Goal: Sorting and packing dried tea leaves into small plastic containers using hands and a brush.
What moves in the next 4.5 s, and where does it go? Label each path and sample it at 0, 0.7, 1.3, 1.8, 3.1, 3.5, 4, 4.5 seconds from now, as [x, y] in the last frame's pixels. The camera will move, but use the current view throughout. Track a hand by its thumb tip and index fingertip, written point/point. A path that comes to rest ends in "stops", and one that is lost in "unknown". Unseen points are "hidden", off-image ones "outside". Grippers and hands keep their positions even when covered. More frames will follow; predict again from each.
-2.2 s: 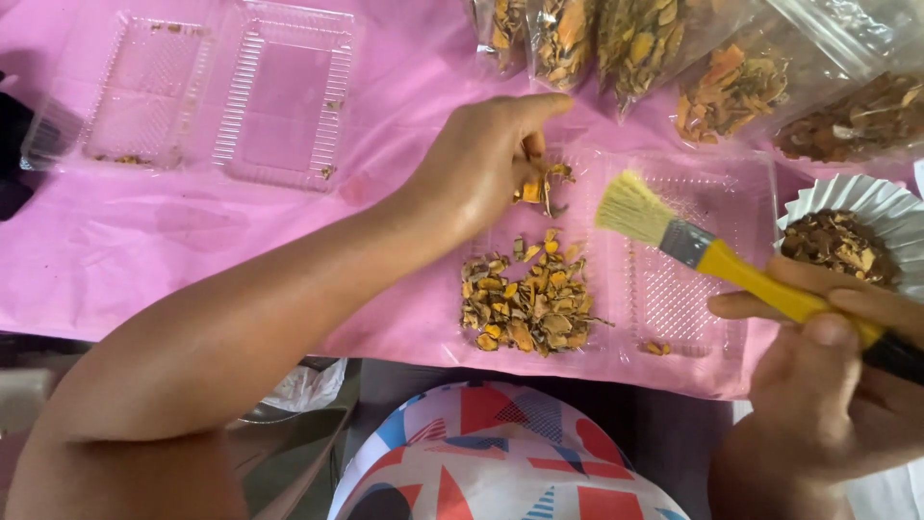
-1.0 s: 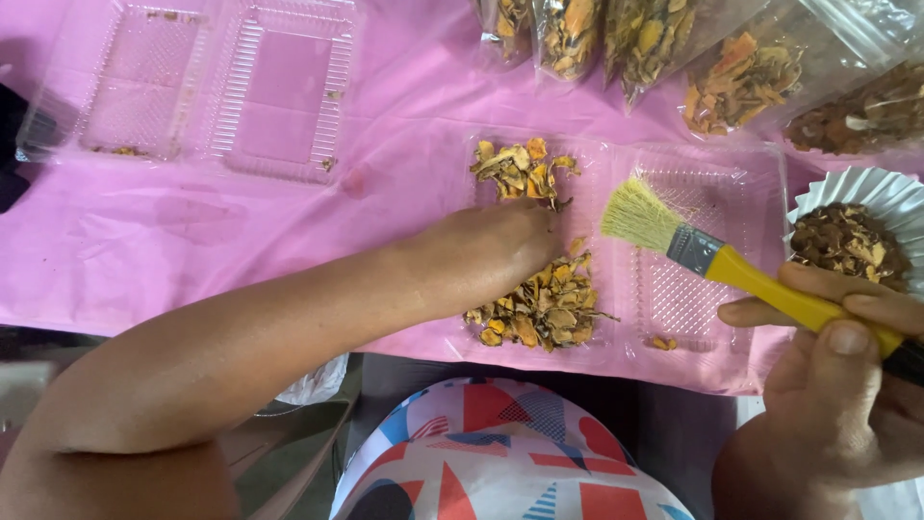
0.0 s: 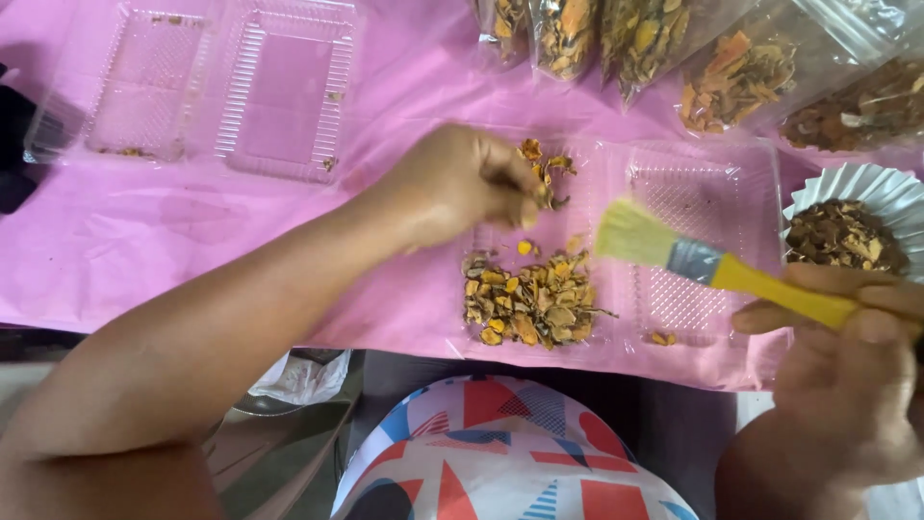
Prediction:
yellow-handled paintbrush: [751, 283] [764, 284] [756, 290] [753, 291] [736, 294] [698, 327] [700, 331] [727, 286]
left hand: [538, 212]/[542, 203] [521, 261]/[522, 287] [514, 301]/[533, 313] [514, 282]/[545, 291] [550, 232]/[550, 267] [542, 265]/[551, 272] [543, 262]/[554, 251] [542, 247]/[558, 228]
right hand: [880, 320]/[856, 301] [901, 334]/[881, 311] [898, 341]/[873, 313] [891, 338]/[866, 317] [864, 337]/[851, 312] [796, 346]/[791, 332] [789, 324]/[764, 321] [824, 307]/[811, 304]

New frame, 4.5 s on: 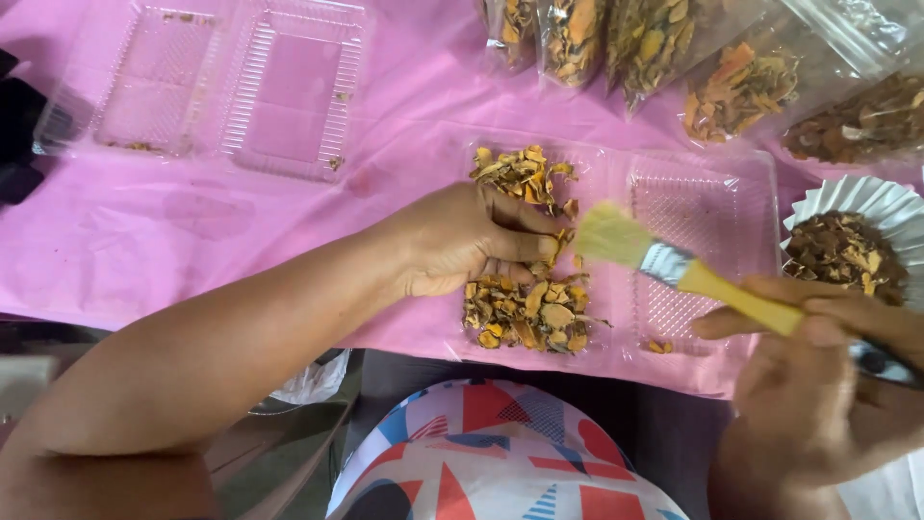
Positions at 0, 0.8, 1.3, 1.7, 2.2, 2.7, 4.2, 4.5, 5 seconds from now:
yellow-handled paintbrush: [729, 293] [759, 294] [752, 293] [740, 294] [731, 297] [672, 352] [683, 353] [764, 311] [743, 303]
long dried orange leaf piece: hidden hidden hidden hidden hidden hidden [564, 251] [575, 178] [576, 182]
left hand: [546, 252]/[561, 233] [534, 252]/[537, 271] [521, 283]/[540, 294] [512, 292]/[537, 303] [530, 282]/[506, 281] [527, 295]/[541, 300] [534, 285]/[550, 272] [553, 196]/[557, 203] [530, 186]/[526, 204]
right hand: [825, 315]/[812, 312] [902, 334]/[846, 335] [892, 330]/[814, 336] [873, 331]/[830, 332] [843, 332]/[827, 317] [751, 378]/[715, 336] [801, 380]/[750, 353] [918, 359]/[812, 352] [863, 338]/[826, 332]

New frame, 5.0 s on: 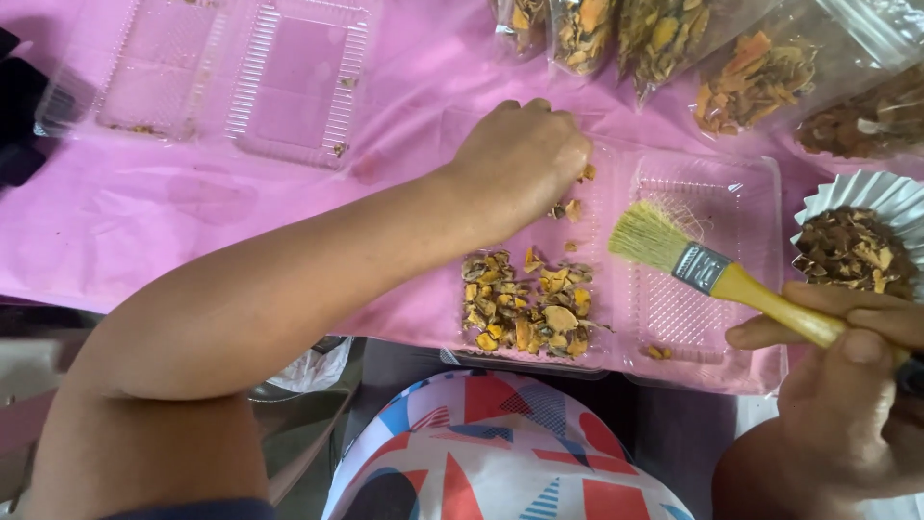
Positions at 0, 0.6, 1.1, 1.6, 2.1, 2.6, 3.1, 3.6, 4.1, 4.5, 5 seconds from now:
yellow-handled paintbrush: [756, 296] [708, 282] [744, 286] [726, 328] [718, 301] [769, 288] [754, 287] [730, 267] [727, 268] [749, 292] [741, 309]
clear plastic clamshell container: [616, 260] [616, 260] [627, 248] stops
pinch of dried yellow tea leaves: hidden hidden [550, 232] [548, 241] [545, 225] [549, 142] hidden hidden hidden hidden hidden
left hand: [539, 176]/[535, 193] [525, 296]/[525, 317] [524, 238]/[537, 268] [555, 266]/[574, 244] [540, 250]/[563, 231] [488, 147]/[514, 163] [537, 177]/[512, 211] [563, 299]/[550, 310] [527, 303]/[535, 322] [524, 268]/[547, 273] [563, 266]/[586, 241]
right hand: [882, 333]/[842, 327] [758, 285]/[741, 273] [786, 341]/[765, 274] [836, 363]/[789, 339] [822, 336]/[766, 304] [885, 334]/[861, 329] [845, 313]/[837, 301] [781, 273]/[782, 276] [783, 275]/[787, 276] [828, 322]/[823, 316] [848, 333]/[805, 324]

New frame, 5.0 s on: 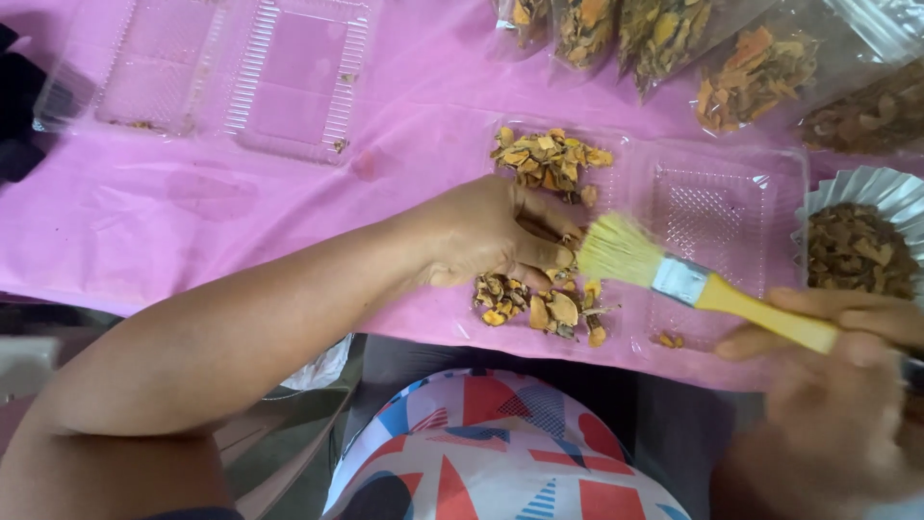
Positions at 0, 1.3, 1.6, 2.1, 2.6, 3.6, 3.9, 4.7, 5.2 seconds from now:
yellow-handled paintbrush: [744, 306] [739, 302] [762, 280] [788, 276] [748, 282] [736, 278] [735, 278] [736, 279] [725, 338]
pinch of dried yellow tea leaves: [564, 257] [563, 259] [566, 230] hidden hidden hidden hidden hidden hidden
left hand: [564, 264]/[588, 239] [559, 265]/[573, 241] [560, 243]/[586, 217] [566, 166]/[562, 183] [566, 260]/[573, 266] [534, 312]/[556, 326] [532, 315]/[576, 336] [518, 312]/[532, 298] [549, 255]/[566, 259]
right hand: [852, 330]/[808, 321] [864, 319]/[830, 319] [892, 303]/[821, 332] outside/[864, 307] [817, 287]/[813, 288] [791, 287]/[789, 285] [789, 287]/[791, 285] [789, 288]/[789, 283] [823, 382]/[783, 348]

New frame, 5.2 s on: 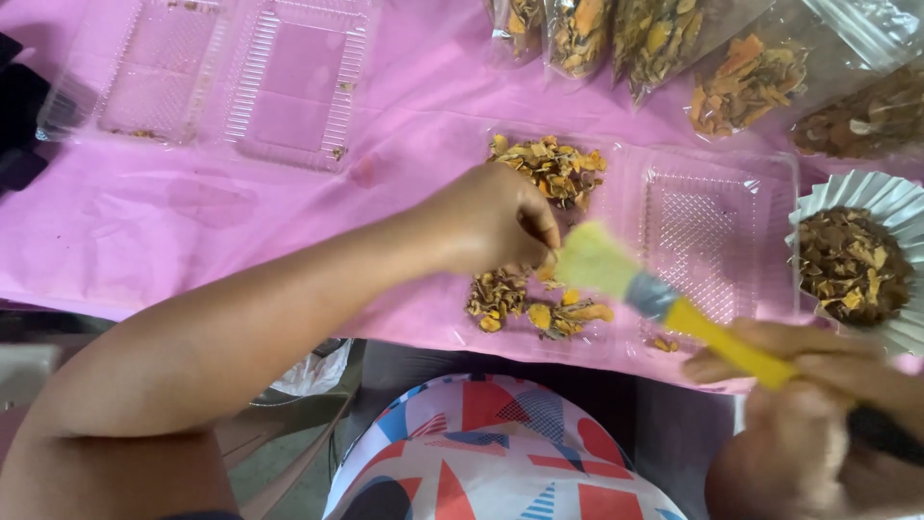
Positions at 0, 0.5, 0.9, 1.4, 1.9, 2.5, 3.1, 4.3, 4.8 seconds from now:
yellow-handled paintbrush: [715, 337] [678, 325] [690, 305] [691, 238] [701, 241] [689, 239] [709, 249] [732, 256] [770, 252]
clear plastic clamshell container: [627, 251] [627, 251] [627, 251] [638, 232] [646, 219] [640, 224] stops
pinch of dried yellow tea leaves: [549, 266] [536, 255] [552, 204] [573, 139] hidden hidden hidden hidden hidden
pinch of dried yellow tea leaves: hidden hidden hidden hidden hidden hidden hidden [553, 203] [561, 129]
left hand: [543, 257]/[561, 261] [540, 258]/[545, 244] [538, 256]/[556, 232] [556, 132]/[562, 154] [577, 131]/[577, 144] [508, 265]/[506, 281] [520, 257]/[532, 259] [548, 209]/[566, 190] [538, 126]/[550, 141]
right hand: [809, 379]/[772, 346] [750, 335]/[721, 311] [781, 332]/[772, 317] [730, 253]/[738, 249] [743, 259]/[757, 252] [729, 254]/[738, 251] [760, 269]/[774, 262] [837, 280]/[826, 266] [887, 286]/[865, 264]

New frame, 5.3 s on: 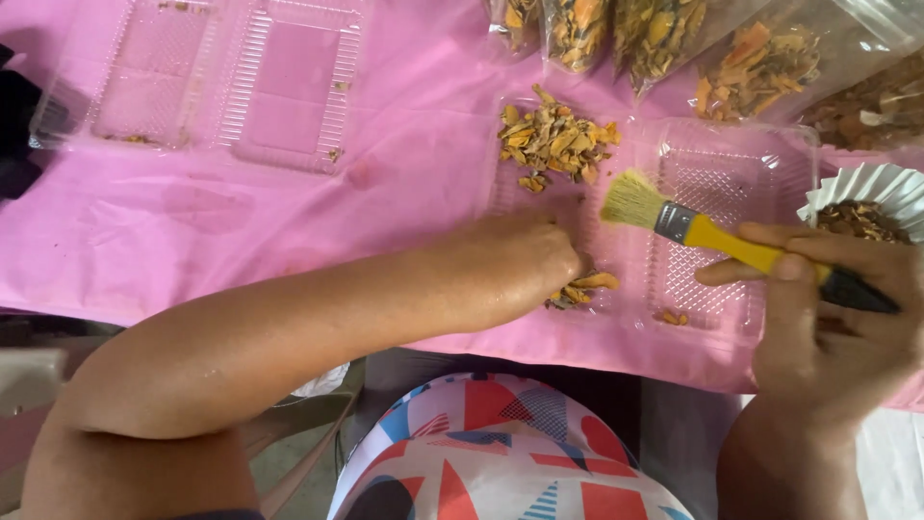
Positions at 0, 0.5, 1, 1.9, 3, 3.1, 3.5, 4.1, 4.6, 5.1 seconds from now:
yellow-handled paintbrush: [733, 247] [724, 248] [727, 248] [717, 276] [794, 247] [793, 246] [772, 252] [774, 255] [773, 259] [719, 288]
pinch of dried yellow tea leaves: hidden hidden hidden hidden hidden hidden hidden [545, 304] [549, 295] [553, 235]
left hand: [552, 279]/[531, 289] [520, 293]/[513, 303] [561, 200]/[556, 230] [551, 246]/[570, 227] [575, 132]/[585, 145] [568, 138]/[588, 144] [550, 293]/[570, 306] [548, 296]/[535, 299] [516, 298]/[514, 277] [540, 264]/[559, 241]
right hand: [792, 249]/[769, 239] [778, 255]/[782, 250] [785, 258]/[789, 253] [813, 278]/[792, 280] [915, 276]/[899, 254] [916, 275]/[895, 254] [884, 274]/[861, 263] [869, 276]/[861, 262] [860, 278]/[854, 265] [797, 296]/[774, 291]

